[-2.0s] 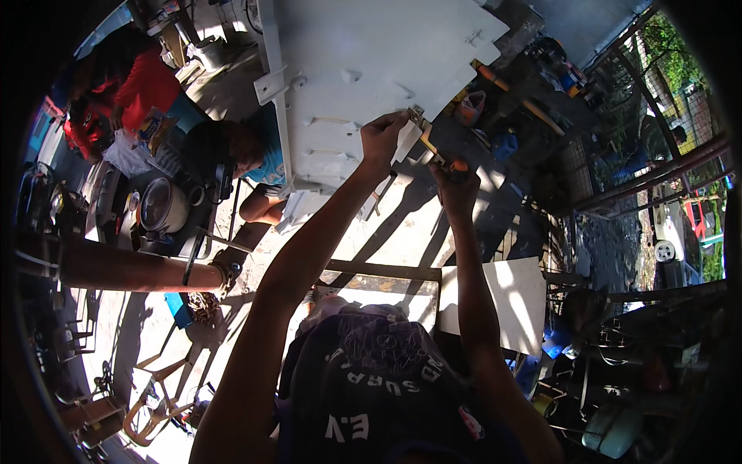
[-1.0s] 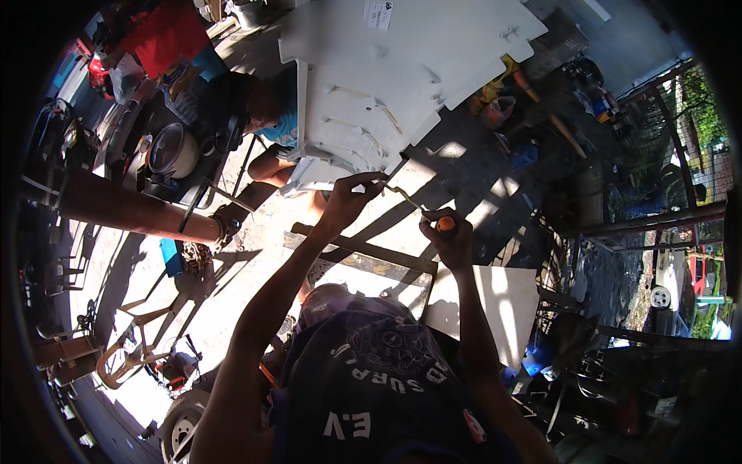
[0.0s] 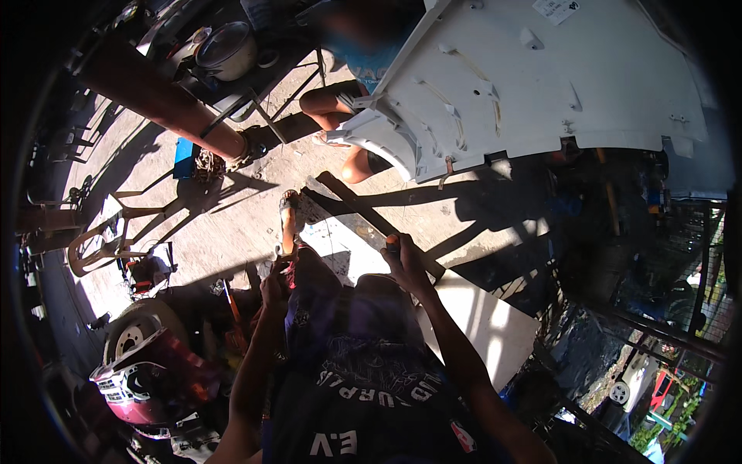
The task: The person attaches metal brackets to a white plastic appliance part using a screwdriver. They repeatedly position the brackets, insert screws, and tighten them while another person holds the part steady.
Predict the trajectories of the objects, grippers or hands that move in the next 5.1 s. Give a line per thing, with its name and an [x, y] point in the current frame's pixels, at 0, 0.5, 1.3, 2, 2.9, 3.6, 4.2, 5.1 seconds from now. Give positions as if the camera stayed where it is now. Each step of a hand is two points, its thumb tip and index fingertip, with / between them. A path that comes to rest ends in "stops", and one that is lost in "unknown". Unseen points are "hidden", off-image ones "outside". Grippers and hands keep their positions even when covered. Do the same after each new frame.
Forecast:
orange-handled screwdriver: [393, 242] [284, 114] hidden hidden hidden hidden hidden hidden
small bent brass-colored bracket: [290, 261] [238, 133] [256, 93] [256, 93] hidden hidden hidden hidden
black tube with metal mounting bracket: hidden hidden hidden hidden [246, 155] [351, 196] [363, 213] [379, 227]
left hand: [284, 260]/[290, 263] [227, 146]/[233, 154] [227, 114]/[225, 119] [234, 129]/[228, 125] [242, 159]/[244, 159] [339, 197]/[342, 198] [352, 225]/[355, 220] [379, 239]/[377, 236]
right hand: [384, 250]/[390, 238] [298, 96]/[301, 97] [274, 67]/[285, 60] [298, 184]/[304, 183] [257, 144]/[255, 147] [514, 168]/[525, 166] [459, 175]/[468, 170] [456, 187]/[464, 179]

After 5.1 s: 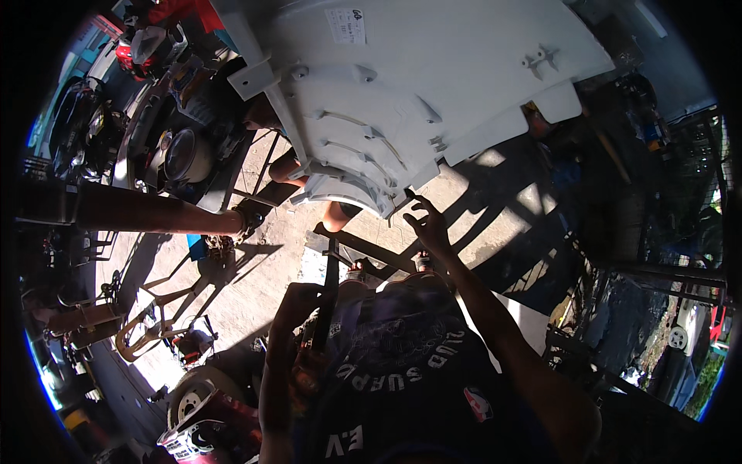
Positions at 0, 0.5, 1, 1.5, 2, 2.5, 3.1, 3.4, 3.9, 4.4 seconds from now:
black tube with metal mounting bracket: [328, 290] [445, 267] [463, 260] [480, 226] [530, 152] [528, 136] [534, 134] [534, 136] [531, 119] [538, 122]
left hand: [329, 301]/[330, 296] [441, 307]/[440, 300] [452, 291]/[450, 287] [451, 270]/[447, 267] [405, 243]/[399, 243] [425, 211]/[390, 191] [436, 191]/[414, 165] [439, 189]/[416, 162] stops
right hand: [404, 220]/[411, 207] [456, 260]/[445, 260] [471, 264]/[461, 263] [490, 222]/[481, 218] [537, 157]/[537, 144] [526, 149]/[550, 112] [535, 168]/[569, 139] [536, 170]/[568, 144] [526, 141]/[555, 121] [538, 138]/[555, 137]

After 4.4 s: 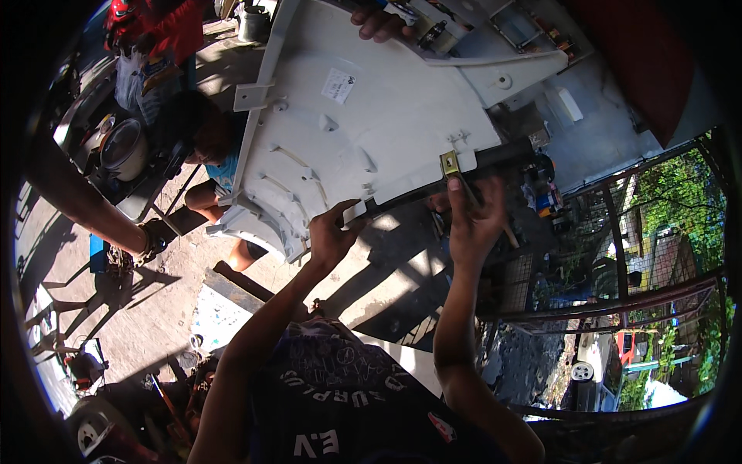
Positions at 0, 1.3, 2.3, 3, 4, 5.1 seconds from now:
black tube with metal mounting bracket: [452, 176] [413, 243] [387, 249] [380, 217] [396, 206] [387, 217]
left hand: [367, 222]/[354, 201] [364, 226]/[355, 209] [372, 268]/[370, 259] [362, 237]/[360, 225] [387, 217]/[385, 207] [379, 233]/[380, 220]
right hand: [455, 180]/[465, 181] [404, 244]/[422, 240] [392, 227]/[378, 220] [404, 233]/[394, 225] [435, 220]/[426, 207] [422, 236]/[416, 214]

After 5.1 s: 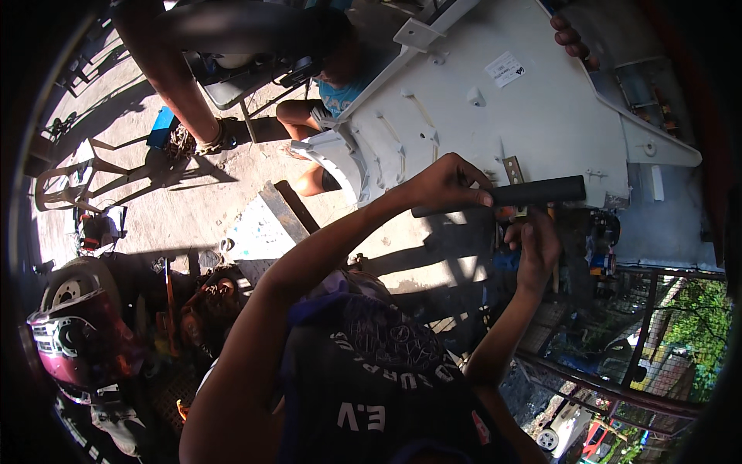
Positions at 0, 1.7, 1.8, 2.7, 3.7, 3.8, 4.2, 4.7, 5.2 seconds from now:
black tube with metal mounting bracket: [501, 196] [243, 260] [242, 260] [234, 245] [245, 241] [244, 243] [249, 246] [248, 251] [244, 252]
left hand: [490, 207]/[491, 196] [244, 275]/[243, 272] [243, 275]/[243, 271] [236, 261]/[235, 256] [244, 257]/[245, 253] [244, 259]/[246, 256] [249, 263]/[249, 259] [248, 265]/[249, 262] [244, 266]/[246, 264]
right hand: [527, 226]/[525, 205] [391, 205]/[390, 218] [390, 205]/[389, 218] [378, 216]/[382, 214] [396, 233]/[405, 231] [381, 250]/[390, 222] [380, 235]/[393, 202] [386, 229]/[400, 200] [387, 226]/[393, 210]

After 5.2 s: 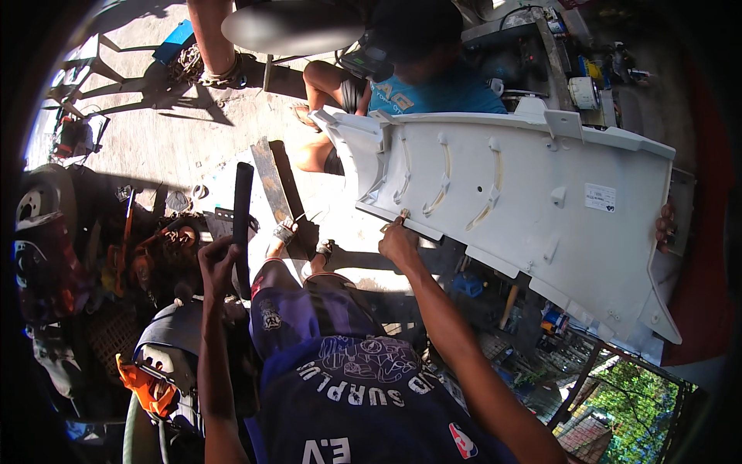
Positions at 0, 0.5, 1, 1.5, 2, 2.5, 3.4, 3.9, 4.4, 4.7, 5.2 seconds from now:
black tube with metal mounting bracket: [241, 227] [246, 217] [271, 200] [357, 188] [439, 242] [450, 295] [459, 282] [454, 264] [440, 268] [421, 310] [416, 329]
left hand: [239, 245]/[238, 240] [241, 235]/[243, 229] [263, 218]/[265, 208] [343, 206]/[342, 194] [417, 253]/[415, 234] [427, 295]/[427, 274] [444, 286]/[439, 275] [432, 205]/[424, 201] [444, 231]/[450, 227] [424, 238]/[438, 224] [487, 259]/[510, 240]
right hand: [388, 237]/[398, 222] [373, 242]/[391, 219] [372, 264]/[382, 246] [386, 248]/[389, 228] [450, 257]/[444, 247] [461, 304]/[450, 297] [472, 290]/[465, 283] [465, 274]/[459, 266] [455, 281]/[454, 273] [435, 325]/[431, 318] [424, 341]/[419, 335]

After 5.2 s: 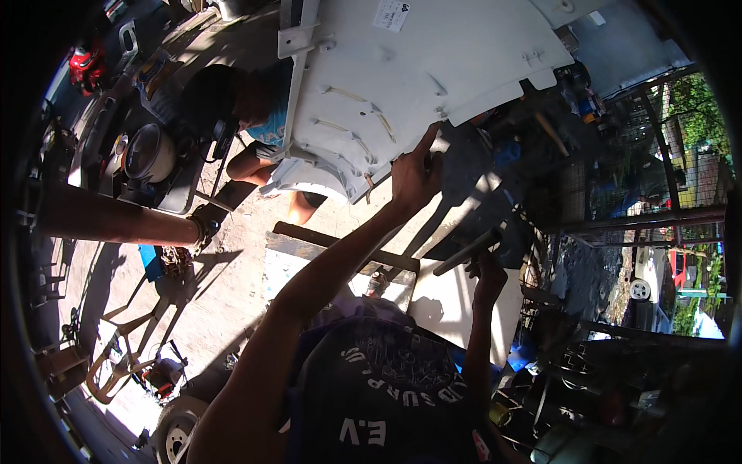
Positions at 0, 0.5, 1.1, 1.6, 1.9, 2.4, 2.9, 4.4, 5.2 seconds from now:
black tube with metal mounting bracket: [468, 252] [462, 233] [456, 221] [463, 199] [457, 195] [452, 162] [438, 142] stops
left hand: [439, 154]/[436, 121] [439, 164]/[432, 132] [443, 230]/[436, 203] [449, 217]/[440, 206] [442, 200]/[437, 196] [436, 171]/[432, 163] [422, 134]/[413, 111] [433, 136]/[422, 107] [433, 137]/[421, 108]
right hand: [482, 255]/[476, 253] [479, 238]/[474, 237] [469, 209]/[455, 218] [471, 183]/[457, 177] [480, 192]/[465, 187] [457, 178]/[460, 174] [440, 154]/[445, 150] [446, 142]/[449, 137] [443, 142]/[445, 138]

